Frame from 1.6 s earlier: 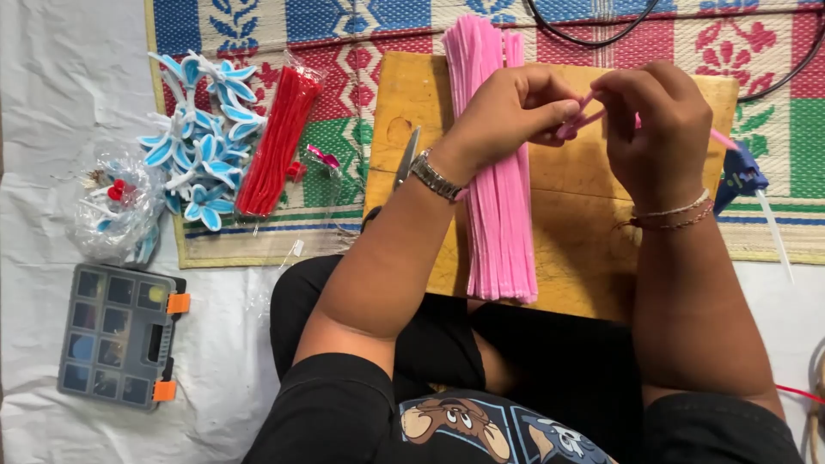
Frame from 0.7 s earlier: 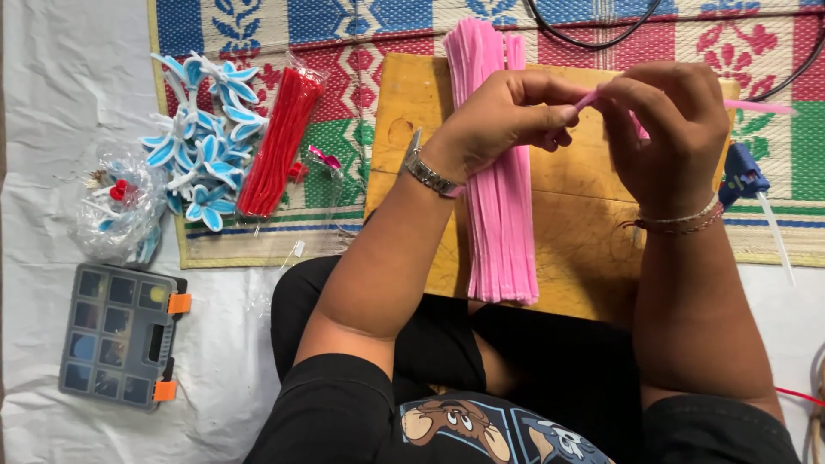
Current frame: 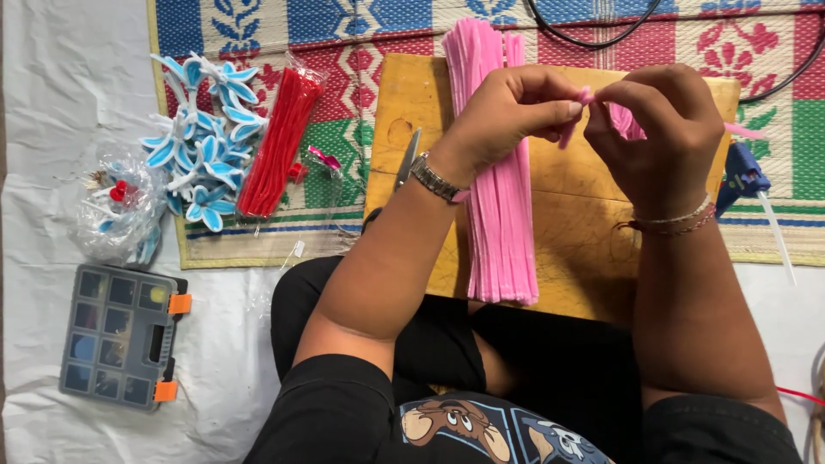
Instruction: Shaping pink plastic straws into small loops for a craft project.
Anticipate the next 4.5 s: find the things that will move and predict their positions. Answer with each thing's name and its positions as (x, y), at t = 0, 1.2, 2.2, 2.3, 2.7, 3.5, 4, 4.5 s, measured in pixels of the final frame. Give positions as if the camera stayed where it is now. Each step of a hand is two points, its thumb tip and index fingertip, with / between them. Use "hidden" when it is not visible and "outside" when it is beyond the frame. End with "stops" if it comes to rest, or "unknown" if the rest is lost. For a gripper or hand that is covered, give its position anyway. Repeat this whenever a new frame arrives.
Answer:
pink pipe cleaner: (583, 99) (573, 90) (583, 99) (584, 101) (583, 104) (580, 126) (584, 112) (585, 103)
left hand: (579, 111)/(584, 102) (573, 101)/(568, 94) (572, 103)/(575, 99) (572, 106)/(579, 97) (569, 105)/(571, 106) (572, 127)/(561, 138) (580, 121)/(576, 131) (579, 121)/(577, 122)
right hand: (595, 97)/(606, 96) (585, 104)/(585, 96) (598, 96)/(600, 89) (602, 97)/(601, 90) (597, 96)/(597, 92) (599, 113)/(593, 122) (603, 94)/(606, 95) (595, 97)/(605, 102)

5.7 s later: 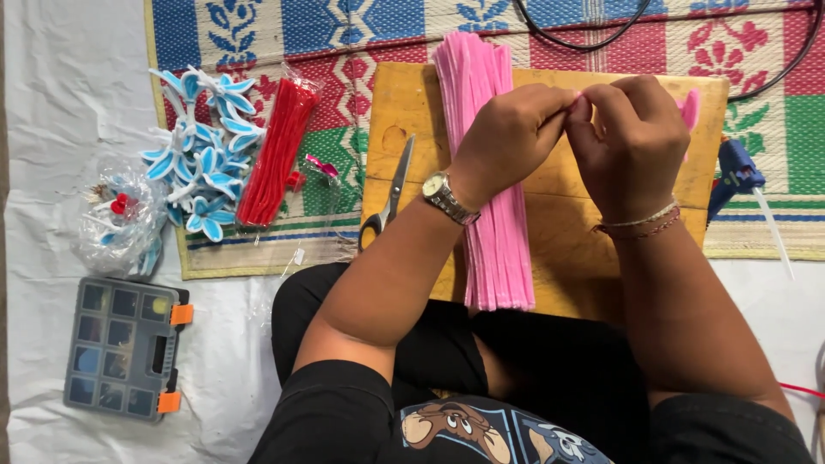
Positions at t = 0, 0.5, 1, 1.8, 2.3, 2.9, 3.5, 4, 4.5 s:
pink pipe cleaner: (576, 98) (566, 89) (571, 81) (574, 88) (570, 117) (566, 117) (567, 128) (563, 124) (561, 125)
left hand: (566, 110)/(572, 106) (562, 109)/(569, 98) (565, 97)/(562, 88) (555, 85)/(564, 91) (566, 133)/(564, 134) (565, 116)/(559, 119) (570, 137)/(563, 121) (570, 120)/(578, 112) (570, 117)/(572, 118)
right hand: (585, 96)/(587, 97) (573, 90)/(580, 88) (581, 87)/(584, 83) (583, 87)/(583, 87) (567, 107)/(581, 113) (578, 103)/(581, 110) (570, 106)/(600, 101) (584, 95)/(590, 96) (585, 86)/(586, 102)

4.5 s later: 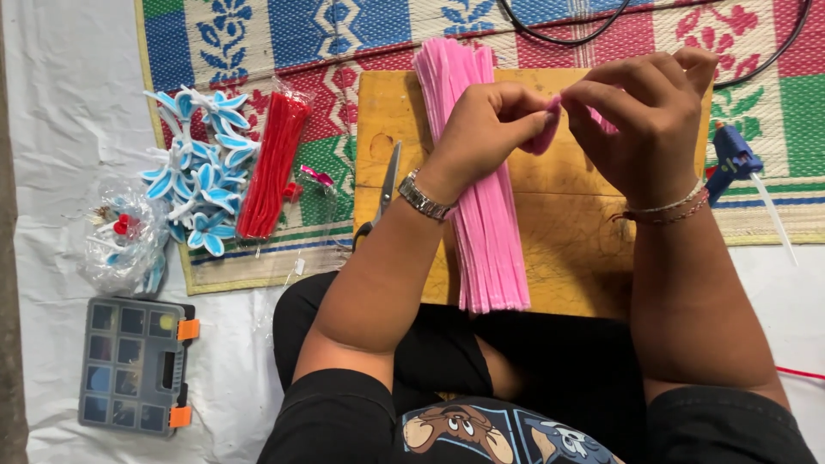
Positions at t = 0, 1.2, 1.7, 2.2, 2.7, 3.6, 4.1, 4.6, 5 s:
pink pipe cleaner: (545, 125) (561, 100) (549, 96) (545, 95) (554, 95) stops
left hand: (553, 116)/(556, 118) (554, 114)/(561, 107) (544, 96)/(549, 84) (534, 88)/(537, 83) (545, 99)/(549, 78) (549, 100)/(543, 103) (534, 93)/(538, 91) (541, 95)/(537, 97) (538, 88)/(541, 94)
right hand: (566, 85)/(567, 101) (565, 94)/(570, 108) (561, 98)/(564, 98) (551, 111)/(553, 99) (557, 106)/(557, 103) (557, 110)/(556, 110) (552, 111)/(557, 105) (546, 120)/(549, 112) (551, 111)/(556, 104)

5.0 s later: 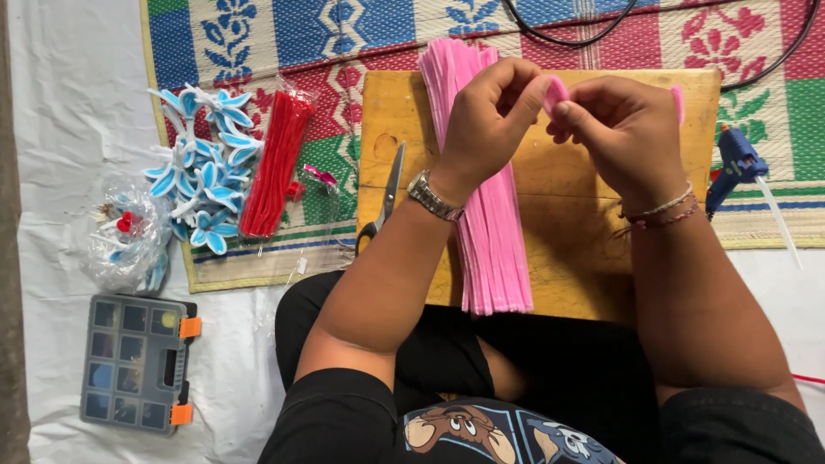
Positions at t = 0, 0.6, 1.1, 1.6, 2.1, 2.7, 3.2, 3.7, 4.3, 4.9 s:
pink pipe cleaner: (556, 98) (541, 100) (552, 105) (560, 106) (559, 104) (558, 105) (554, 95) (540, 101) (541, 96) (544, 82)
left hand: (543, 86)/(546, 92) (527, 77)/(532, 82) (548, 96)/(548, 91) (553, 102)/(551, 94) (554, 99)/(550, 91) (558, 98)/(555, 92) (551, 93)/(541, 95) (537, 83)/(533, 80) (539, 85)/(536, 81) (539, 76)/(552, 63)
right hand: (556, 109)/(561, 103) (559, 130)/(559, 117) (563, 128)/(561, 114) (589, 95)/(585, 86) (581, 96)/(568, 95) (571, 103)/(567, 100) (572, 101)/(564, 64) (542, 147)/(561, 77) (540, 129)/(538, 115) (561, 95)/(566, 102)

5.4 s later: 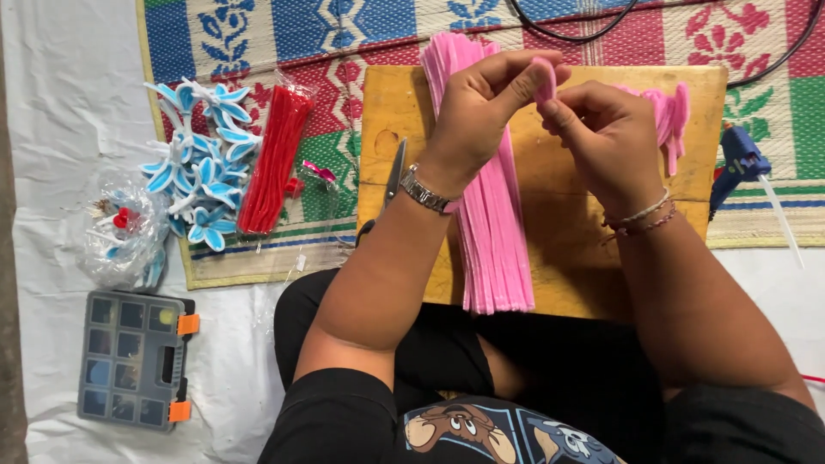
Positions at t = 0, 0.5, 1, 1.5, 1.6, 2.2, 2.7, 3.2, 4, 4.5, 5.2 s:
pink pipe cleaner: (544, 85) (543, 87) (553, 110) (647, 89) (656, 102) (669, 119) (669, 119) (669, 119) hidden hidden hidden
pink pipe cleaner: hidden hidden hidden hidden hidden hidden (510, 172) (531, 134) (661, 153) (702, 53) (655, 70)
left hand: (542, 75)/(557, 60) (538, 80)/(552, 60) (555, 89)/(571, 67) (514, 56)/(542, 49) (509, 55)/(535, 42) (493, 46)/(515, 47) (498, 46)/(519, 55) (513, 58)/(527, 59) (553, 141)/(546, 146) (544, 79)/(555, 65) (497, 49)/(583, 70)
right hand: (545, 108)/(547, 112) (537, 115)/(545, 115) (562, 114)/(552, 113) (658, 82)/(651, 88) (669, 95)/(666, 104) (554, 141)/(562, 143) (514, 167)/(515, 169) (525, 142)/(518, 138) (738, 24)/(711, 32) (692, 52)/(702, 55) (634, 65)/(631, 71)

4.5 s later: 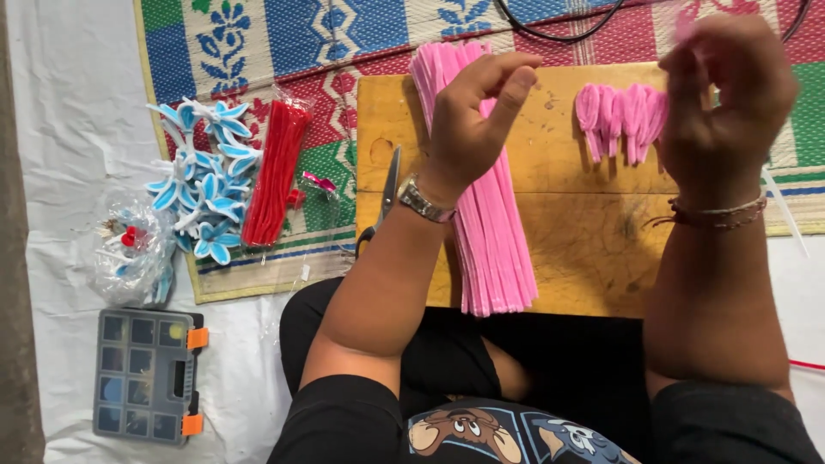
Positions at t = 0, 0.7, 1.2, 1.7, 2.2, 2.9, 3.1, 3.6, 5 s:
pink pipe cleaner: (683, 45) (635, 65) (640, 65) (640, 66) (641, 68) (620, 79) (616, 80) (604, 87) (579, 91)
left hand: (526, 79)/(537, 65) (476, 52)/(563, 69) (531, 78)/(565, 62) (543, 87)/(564, 59) (543, 87)/(564, 57) (548, 88)/(572, 67) (551, 94)/(574, 71) (570, 113)/(584, 79) (550, 100)/(554, 88)
right hand: (674, 44)/(682, 47) (618, 60)/(614, 67) (619, 58)/(612, 67) (618, 57)/(615, 63) (621, 59)/(614, 62) (586, 80)/(586, 68) (591, 80)/(593, 74) (594, 79)/(601, 76) (566, 88)/(571, 80)

